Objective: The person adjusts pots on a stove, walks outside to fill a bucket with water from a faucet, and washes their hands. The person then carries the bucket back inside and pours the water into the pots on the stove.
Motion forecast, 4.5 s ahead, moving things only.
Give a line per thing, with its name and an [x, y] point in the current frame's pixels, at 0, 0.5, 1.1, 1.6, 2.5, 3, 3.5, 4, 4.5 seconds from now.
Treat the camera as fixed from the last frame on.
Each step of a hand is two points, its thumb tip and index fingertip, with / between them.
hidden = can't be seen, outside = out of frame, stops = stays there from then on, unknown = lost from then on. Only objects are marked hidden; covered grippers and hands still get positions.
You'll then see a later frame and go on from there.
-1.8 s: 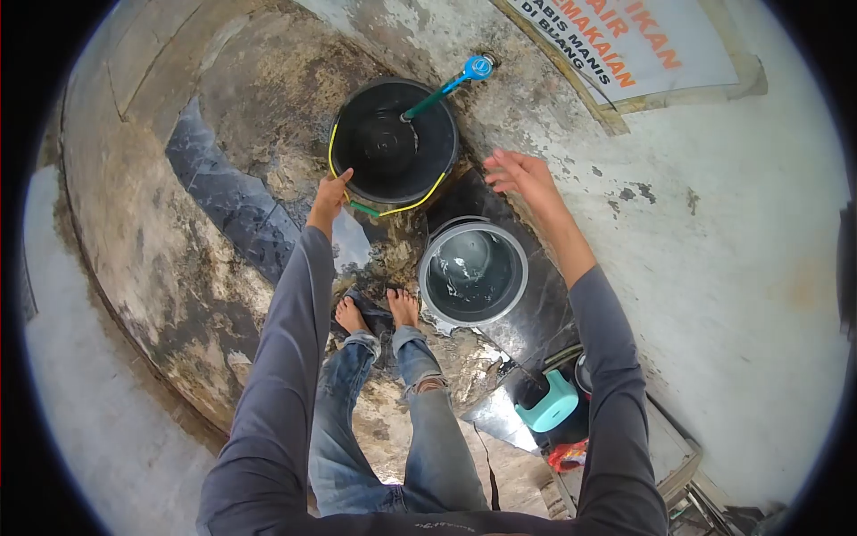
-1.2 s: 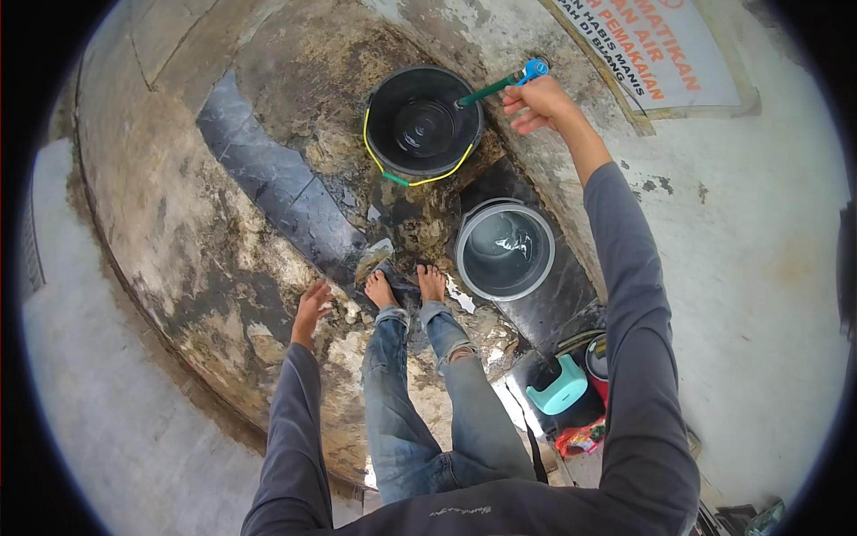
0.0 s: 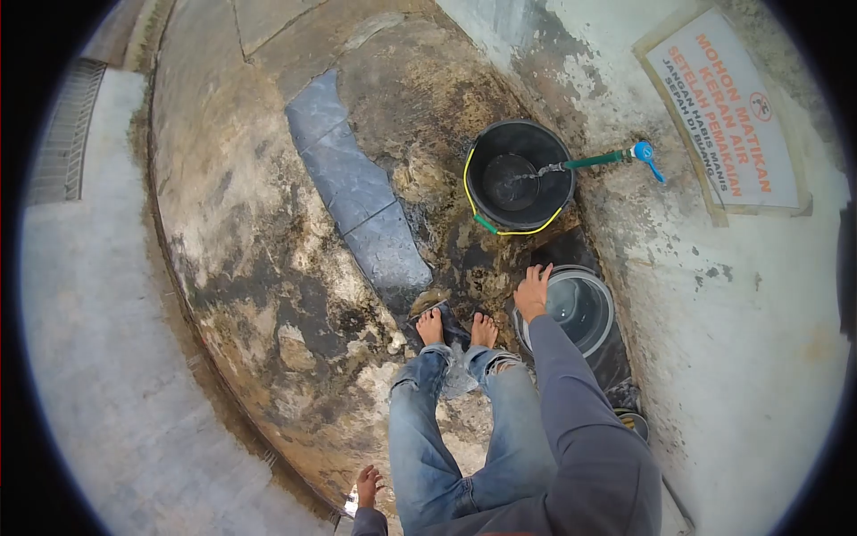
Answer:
gray plastic bucket: [570, 311] [568, 319] [531, 420] [406, 490] outside outside outside outside outside
left hand: [374, 471]/[373, 465] [385, 516]/[383, 509] outside outside outside outside outside outside outside
right hand: [521, 290]/[530, 282] [586, 330]/[583, 336] [548, 454]/[550, 454] [415, 515]/[418, 514] outside outside outside outside outside

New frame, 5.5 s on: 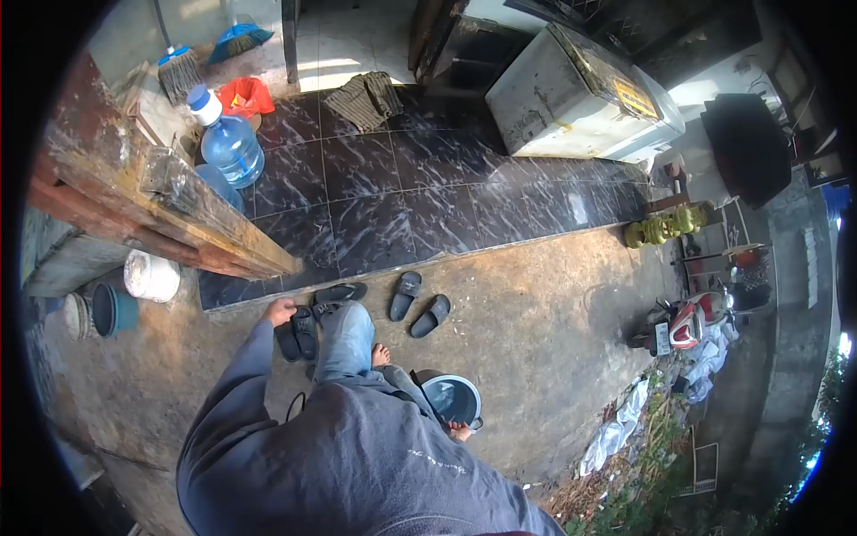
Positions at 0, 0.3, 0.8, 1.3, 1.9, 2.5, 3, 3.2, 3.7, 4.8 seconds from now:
gray plastic bucket: [449, 401] [473, 308] [498, 170] [474, 95] [447, 51] [415, 27] [401, 10] outside outside outside
left hand: [295, 311]/[292, 304] [290, 314]/[291, 318] [346, 79]/[342, 78] [322, 78]/[322, 82] outside outside outside outside outside outside
right hand: [464, 421]/[461, 425] [495, 322]/[492, 325] [514, 181]/[513, 183] [489, 100]/[487, 102] [459, 53]/[457, 55] [427, 27]/[425, 29] [411, 10]/[408, 9] outside outside outside

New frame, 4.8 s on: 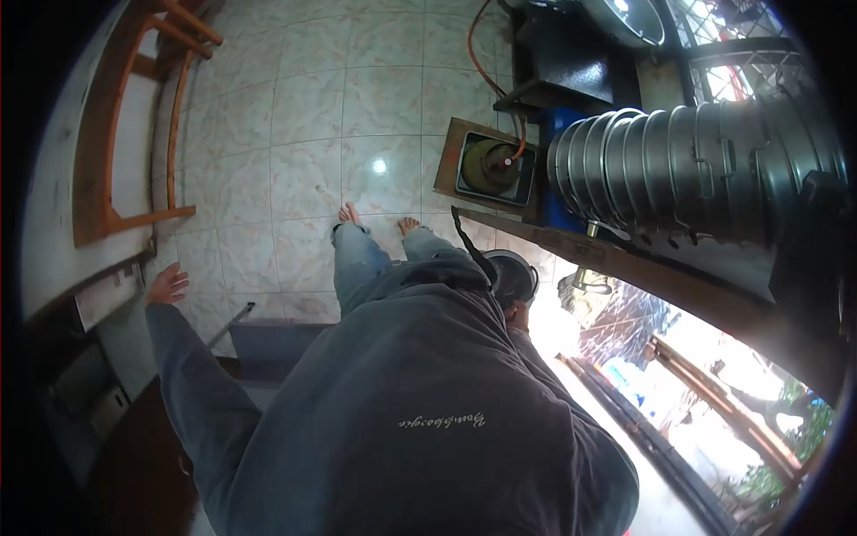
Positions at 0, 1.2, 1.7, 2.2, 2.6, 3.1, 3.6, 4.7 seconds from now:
gray plastic bucket: [509, 279] [413, 126] outside outside outside outside stops
left hand: [170, 266]/[177, 264] [235, 1]/[237, 3] outside outside outside outside outside outside
right hand: [517, 299]/[517, 309] [430, 134]/[428, 148] outside outside outside outside stops

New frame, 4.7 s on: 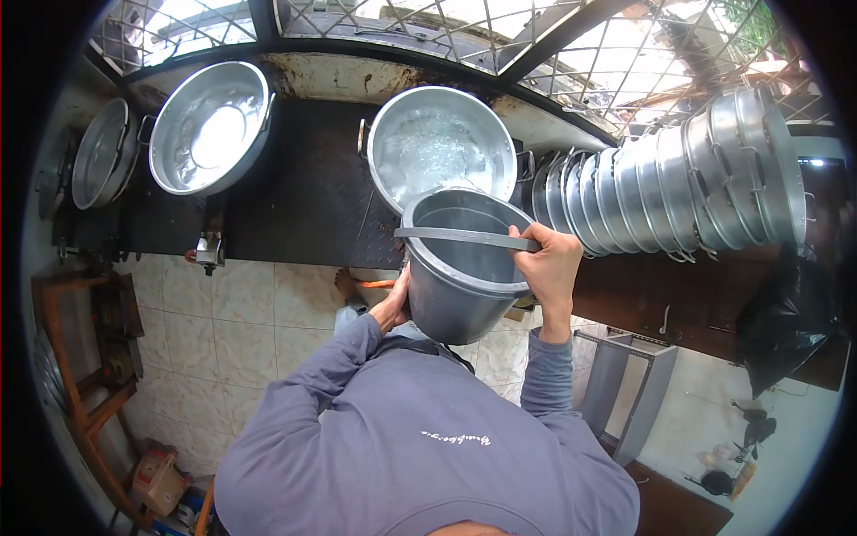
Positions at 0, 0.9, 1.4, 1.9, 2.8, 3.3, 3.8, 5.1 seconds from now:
gray plastic bucket: [465, 263] [461, 253] [460, 242] [438, 268] [155, 343] [137, 235] [134, 221] [121, 209]
left hand: [407, 262]/[432, 282] [406, 254]/[431, 274] [402, 239]/[426, 263] [377, 249]/[392, 262] unknown
right hand: [517, 232]/[529, 245] [510, 215]/[523, 230] [510, 212]/[522, 231] [488, 263]/[500, 285] [165, 312]/[180, 329] [81, 212]/[83, 221] [87, 182]/[91, 187] [80, 161]/[84, 160]

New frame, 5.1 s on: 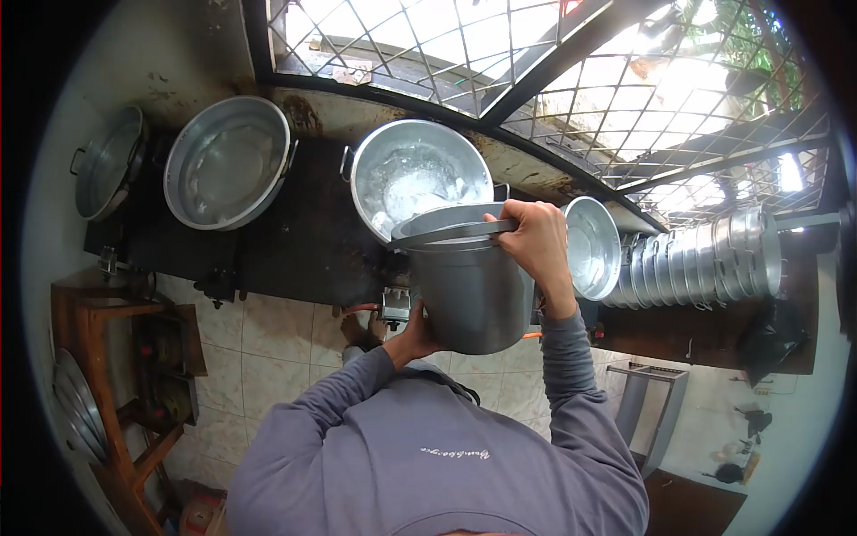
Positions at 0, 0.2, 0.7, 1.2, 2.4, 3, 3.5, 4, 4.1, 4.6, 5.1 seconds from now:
gray plastic bucket: [469, 277] [465, 275] [461, 276] [459, 293] [447, 271] [462, 265] [548, 308] [623, 319] [626, 319] [627, 311] [627, 305]
left hand: [424, 294]/[460, 306] [421, 291]/[456, 304] [411, 291]/[440, 308] [400, 295]/[420, 312] [406, 287]/[437, 305] [400, 274]/[422, 284] [477, 309]/[485, 319] [577, 313]/[573, 331] [583, 314]/[581, 332] [587, 312]/[591, 331] [590, 307]/[595, 325]
right hand: [493, 219]/[512, 225] [493, 217]/[513, 224] [495, 248]/[513, 258] [499, 285]/[513, 297] [467, 208]/[485, 217] [512, 249]/[527, 260] [606, 314]/[616, 316] [656, 315]/[663, 315] [658, 310]/[666, 310] [656, 293]/[664, 292] [656, 288]/[663, 285]

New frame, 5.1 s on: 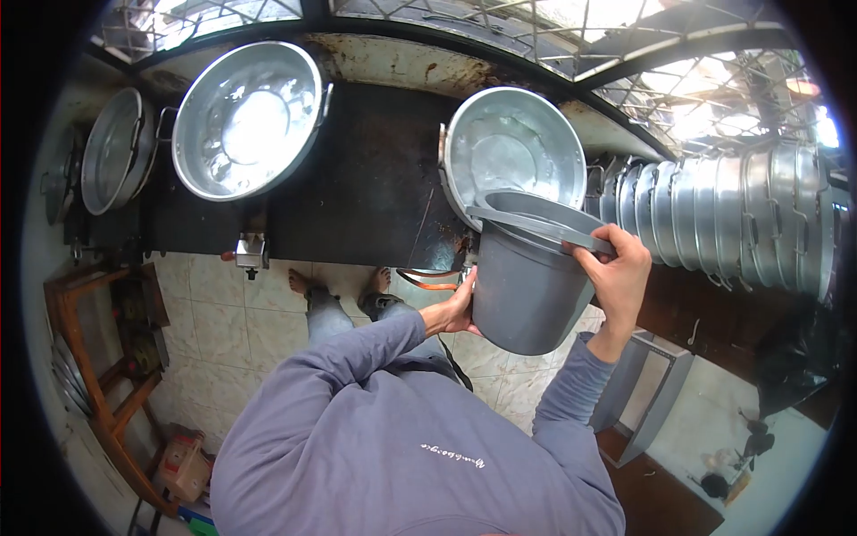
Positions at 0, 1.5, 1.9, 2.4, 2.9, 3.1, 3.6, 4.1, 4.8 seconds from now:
gray plastic bucket: [534, 271] [234, 296] [164, 282] [148, 240] [151, 229] [154, 228] [104, 233] [53, 237] [60, 193]
left hand: [476, 264]/[501, 292] [222, 284]/[258, 286] [168, 279]/[207, 292] [164, 250]/[200, 270] [172, 244]/[214, 262] [172, 242]/[215, 255] [128, 236]/[168, 238] [76, 237]/[90, 241] [89, 225]/[93, 228]
right hand: [580, 249]/[601, 245] [228, 350]/[234, 353] [129, 286]/[126, 284] [106, 193]/[108, 182] [102, 177]/[105, 162] [104, 183]/[105, 169] [54, 239]/[50, 227] unknown

